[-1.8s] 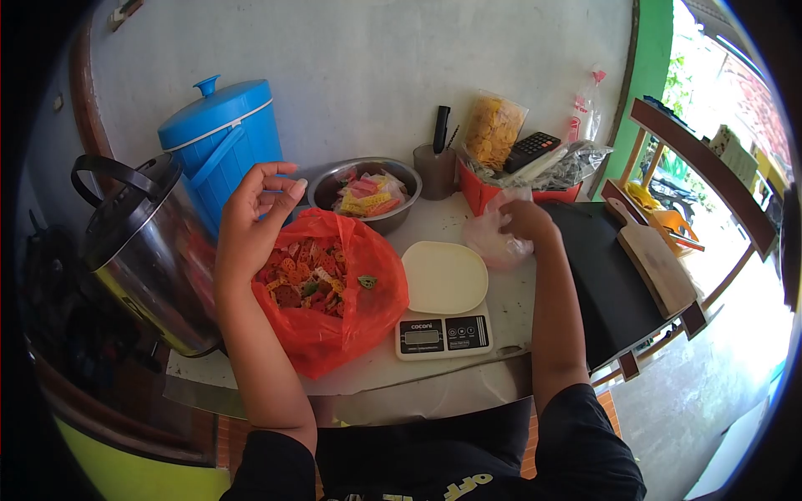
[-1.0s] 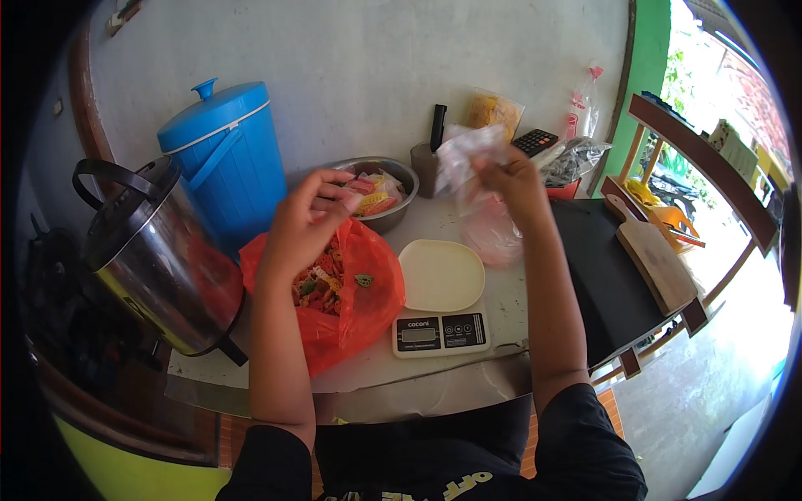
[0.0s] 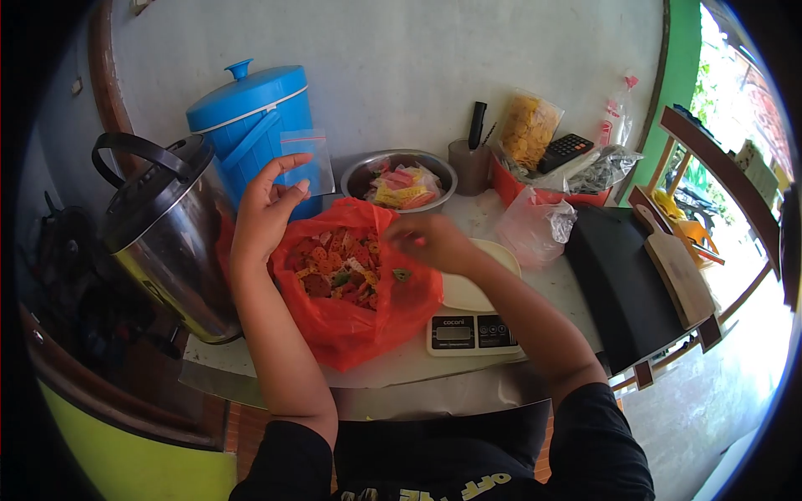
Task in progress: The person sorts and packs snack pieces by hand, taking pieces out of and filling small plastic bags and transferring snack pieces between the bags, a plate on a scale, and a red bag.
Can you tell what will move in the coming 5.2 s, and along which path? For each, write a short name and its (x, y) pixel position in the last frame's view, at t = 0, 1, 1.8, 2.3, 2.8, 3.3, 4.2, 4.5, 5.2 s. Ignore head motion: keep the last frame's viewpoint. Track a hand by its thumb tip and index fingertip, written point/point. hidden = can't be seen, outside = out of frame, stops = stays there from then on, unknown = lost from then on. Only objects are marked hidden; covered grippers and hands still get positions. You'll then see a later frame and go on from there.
small clear zip bag: (308, 163) (298, 168) (308, 168) (320, 171) (323, 174) (310, 172) stops
red plastic bag of snacks: (352, 282) (352, 287) (354, 284) (354, 280) (354, 280) (334, 262) (348, 286) stops
left hand: (309, 186)/(305, 157) (296, 193)/(294, 157) (306, 195)/(305, 156) (315, 197)/(317, 156) (318, 200)/(322, 161) (306, 201)/(307, 160) stops
right hand: (400, 251)/(386, 238) (397, 272)/(377, 266) (396, 257)/(384, 251) (406, 240)/(404, 232) (407, 234)/(405, 221) (388, 277)/(372, 248) (368, 315)/(360, 307) (367, 271)/(354, 256) (480, 258)/(473, 245)

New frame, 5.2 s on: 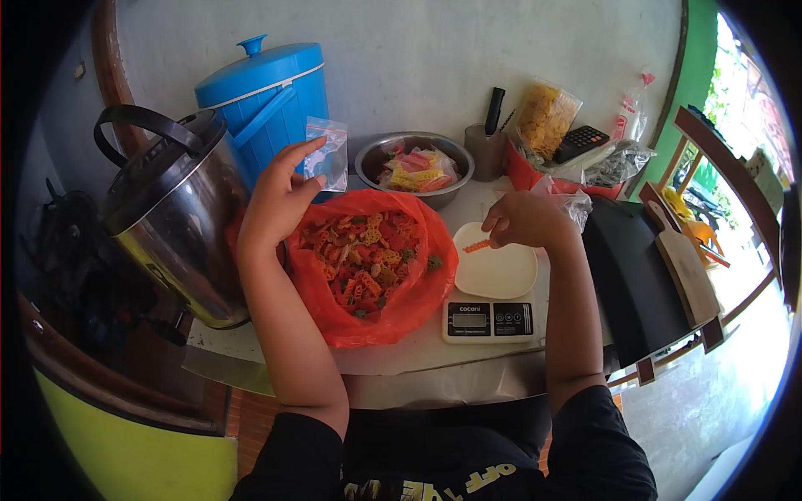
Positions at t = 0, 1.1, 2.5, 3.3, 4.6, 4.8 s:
orange lattice snack stick: hidden hidden (420, 236) (501, 255) stops
yellow snack stick: hidden hidden hidden hidden (374, 259) (472, 213)
right hand: (499, 244)/(492, 231) (363, 357)/(348, 343) (436, 228)/(429, 219) (359, 310)/(341, 303) (382, 249)/(382, 250) (472, 218)/(477, 216)

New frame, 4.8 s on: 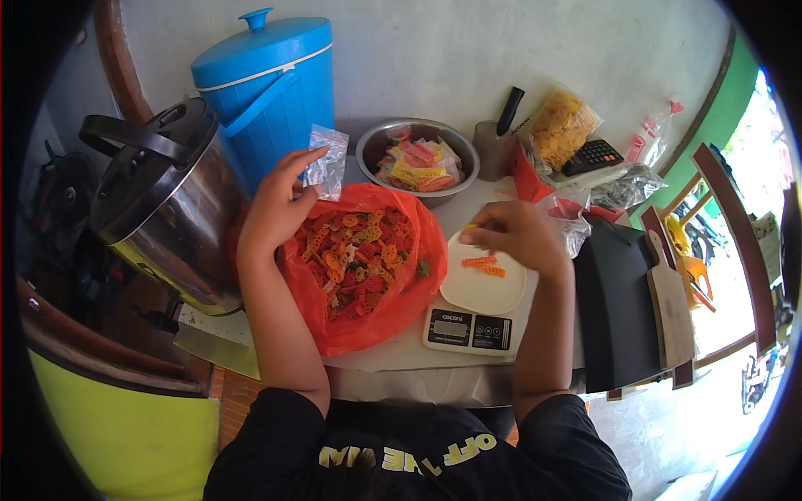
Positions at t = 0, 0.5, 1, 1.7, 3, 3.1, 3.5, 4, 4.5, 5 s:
small clear zip bag: (326, 163) (328, 164) (321, 163) (318, 163) (314, 163) (316, 162) (362, 149) (413, 132) (462, 151) (477, 200)
red plastic bag of snacks: (358, 266) (358, 266) (358, 266) (358, 266) (358, 266) (358, 266) (358, 266) (358, 266) (360, 261) (384, 264)
yellow snack stick: (469, 230) (465, 279) stops
orange snack stick: hidden hidden hidden hidden hidden hidden (443, 243) (473, 256) (499, 269) (499, 269)
pale white snack stick: hidden hidden hidden hidden (335, 288) (345, 274) (450, 236) (427, 263) hidden hidden
left hand: (315, 189)/(325, 149) (319, 191)/(329, 151) (313, 192)/(322, 148) (311, 191)/(321, 148) (306, 191)/(314, 147) (308, 191)/(316, 146) (354, 179)/(363, 132) (417, 159)/(413, 113) (464, 179)/(462, 141) (469, 200)/(473, 184)
right hand: (468, 240)/(473, 236) (505, 249)/(501, 234) (395, 262)/(382, 249) (392, 254)/(386, 244) (350, 285)/(347, 278) (362, 277)/(362, 268) (462, 251)/(467, 244) (458, 253)/(453, 229) (390, 303)/(379, 270) (501, 196)/(493, 187)

